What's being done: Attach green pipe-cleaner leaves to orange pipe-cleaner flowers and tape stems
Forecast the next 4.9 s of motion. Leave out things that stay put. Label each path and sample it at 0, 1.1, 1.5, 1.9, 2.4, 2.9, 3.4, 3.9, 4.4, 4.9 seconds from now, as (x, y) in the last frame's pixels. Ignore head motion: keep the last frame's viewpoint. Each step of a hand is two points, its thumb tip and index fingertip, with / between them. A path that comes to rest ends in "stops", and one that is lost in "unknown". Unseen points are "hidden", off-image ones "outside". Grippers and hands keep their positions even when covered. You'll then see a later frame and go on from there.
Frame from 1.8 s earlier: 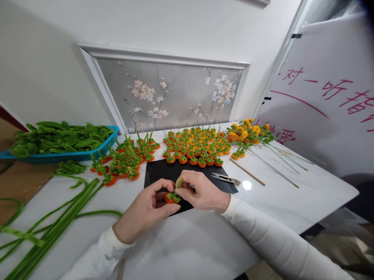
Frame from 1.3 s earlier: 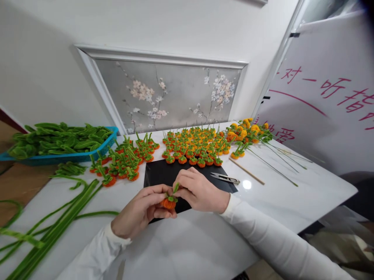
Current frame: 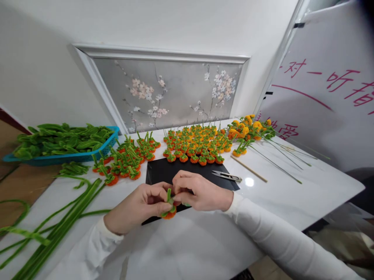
orange pipe-cleaner flower with green leaves: (169, 210) (174, 179) (176, 185) (173, 186) (176, 193) (176, 184) (168, 185) (173, 198) stops
left hand: (175, 207)/(169, 216) (183, 181)/(181, 177) (180, 179)/(180, 183) (182, 190)/(179, 190) (177, 186)/(181, 178) (178, 187)/(180, 184) (180, 185)/(177, 189) (178, 192)/(177, 199) (176, 192)/(171, 198) (174, 188)/(173, 196)
right hand: (177, 198)/(179, 200) (182, 174)/(183, 175) (184, 175)/(181, 182) (181, 183)/(178, 186) (182, 182)/(180, 186) (181, 181)/(184, 185) (183, 182)/(181, 185) (182, 186)/(179, 190) (181, 187)/(177, 191) (181, 183)/(176, 185)

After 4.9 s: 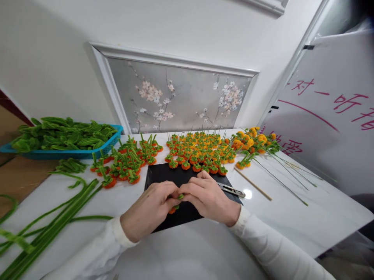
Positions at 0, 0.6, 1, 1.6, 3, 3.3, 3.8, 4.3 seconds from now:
orange pipe-cleaner flower with green leaves: (174, 208) (174, 199) (176, 204) (178, 206) (179, 193) (176, 208) (175, 208) (177, 211)
roll of green floral tape: (194, 196) (194, 196) (194, 196) (194, 196) (194, 196) (196, 200) (198, 201) (196, 203)
left hand: (177, 198)/(176, 207) (183, 201)/(182, 201) (179, 197)/(176, 207) (181, 198)/(185, 200) (182, 195)/(185, 191) (185, 198)/(186, 202) (187, 198)/(184, 207) (188, 201)/(186, 197)
right hand: (185, 194)/(180, 195) (187, 192)/(184, 197) (186, 192)/(183, 195) (188, 190)/(185, 197) (189, 190)/(186, 195) (191, 190)/(183, 196) (190, 191)/(186, 196) (192, 188)/(186, 195)

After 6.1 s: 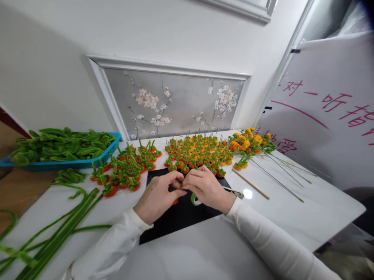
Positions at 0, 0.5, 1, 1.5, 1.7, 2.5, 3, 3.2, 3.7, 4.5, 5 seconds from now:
orange pipe-cleaner flower with green leaves: (176, 200) (165, 198) (170, 202) (151, 205) (146, 208) (148, 216) (148, 212) (148, 216) (148, 217) (145, 198) (147, 202)
roll of green floral tape: (196, 199) (186, 186) (189, 184) (174, 187) stops
metal thread snips: (235, 193) (235, 193) (235, 193) (212, 180) (175, 184) (167, 204) (166, 208) (166, 206) (168, 205) (203, 182) (203, 182)
left hand: (185, 191)/(185, 186) (179, 186)/(178, 187) (182, 186)/(181, 190) (171, 188)/(168, 192) (162, 190)/(161, 189) (162, 195)/(160, 202) (160, 192)/(159, 196) (162, 194)/(160, 201) (161, 195)/(160, 201) (156, 193)/(154, 182) (159, 197)/(160, 186)
right hand: (186, 183)/(185, 189) (178, 179)/(177, 182) (212, 170)/(212, 172) (208, 187)/(208, 192) (172, 187)/(169, 201) (164, 195)/(157, 210) (163, 199)/(156, 214) (164, 196)/(157, 209) (163, 193)/(159, 210) (164, 190)/(165, 184) (160, 196)/(164, 198)

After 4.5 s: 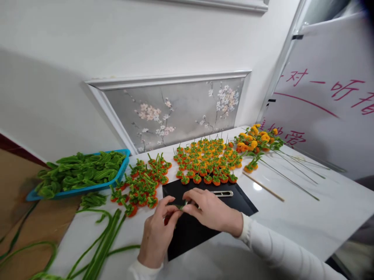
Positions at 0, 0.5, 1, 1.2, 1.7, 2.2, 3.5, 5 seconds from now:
orange pipe-cleaner flower with green leaves: (169, 218) (172, 220) (176, 233) (172, 222) (175, 233) (171, 224) (172, 241) (178, 243)
left hand: (178, 210)/(174, 200) (181, 213)/(180, 201) (178, 221)/(185, 200) (182, 220)/(183, 199) (176, 221)/(184, 199) (181, 220)/(184, 204) (180, 222)/(184, 207) (189, 224)/(187, 216)
right hand: (186, 207)/(185, 201) (182, 213)/(186, 214) (182, 219)/(188, 219) (182, 216)/(189, 215) (183, 221)/(188, 220) (187, 215)/(190, 216) (183, 222)/(189, 221) (190, 220)/(192, 222)

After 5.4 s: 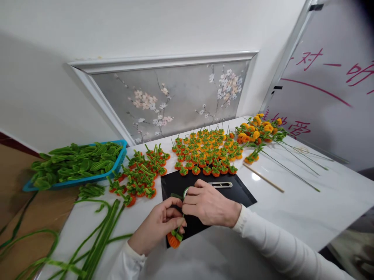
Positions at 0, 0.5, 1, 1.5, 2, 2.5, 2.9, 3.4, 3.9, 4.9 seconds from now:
orange pipe-cleaner flower with green leaves: (174, 239) (171, 213) (173, 173) (174, 172) stops
orange pipe-cleaner flower with green leaves: (207, 170) (207, 170) (207, 170) (206, 168) (198, 189) (197, 196) (195, 202) (190, 189) (189, 190) hidden
left hand: (187, 217)/(183, 210) (175, 197)/(175, 193) (173, 167)/(170, 165) (183, 168)/(183, 159) (205, 181)/(208, 183) (205, 181)/(208, 188) (208, 185)/(208, 195) (202, 183)/(208, 184) (202, 182)/(204, 191) (201, 184)/(205, 190)
right hand: (185, 210)/(191, 212) (213, 173)/(212, 178) (235, 158)/(230, 153) (214, 162)/(211, 164) (214, 173)/(206, 165) (208, 174)/(213, 183) (210, 179)/(207, 185) (209, 168)/(212, 186) (207, 177)/(205, 183) (205, 180)/(207, 186)

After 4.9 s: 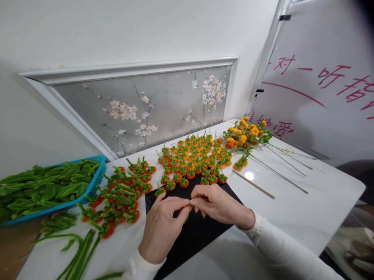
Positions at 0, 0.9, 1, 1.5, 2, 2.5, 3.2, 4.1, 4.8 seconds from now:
orange pipe-cleaner flower with green leaves: hidden (182, 219) (177, 230) (175, 208) (179, 227) (178, 230) (177, 235) (174, 239) (179, 236)
left hand: (189, 206)/(195, 212) (190, 203)/(190, 219) (191, 205)/(190, 222) (188, 199)/(190, 211) (191, 202)/(194, 212) (187, 201)/(192, 203) (193, 205)/(197, 213) (193, 205)/(195, 214) (195, 208)/(195, 226)
right hand: (193, 201)/(195, 207) (191, 200)/(195, 207) (192, 202)/(194, 208) (193, 184)/(197, 200) (192, 197)/(193, 203) (193, 186)/(197, 205) (198, 197)/(193, 204) (198, 197)/(196, 205) (194, 205)/(197, 212)

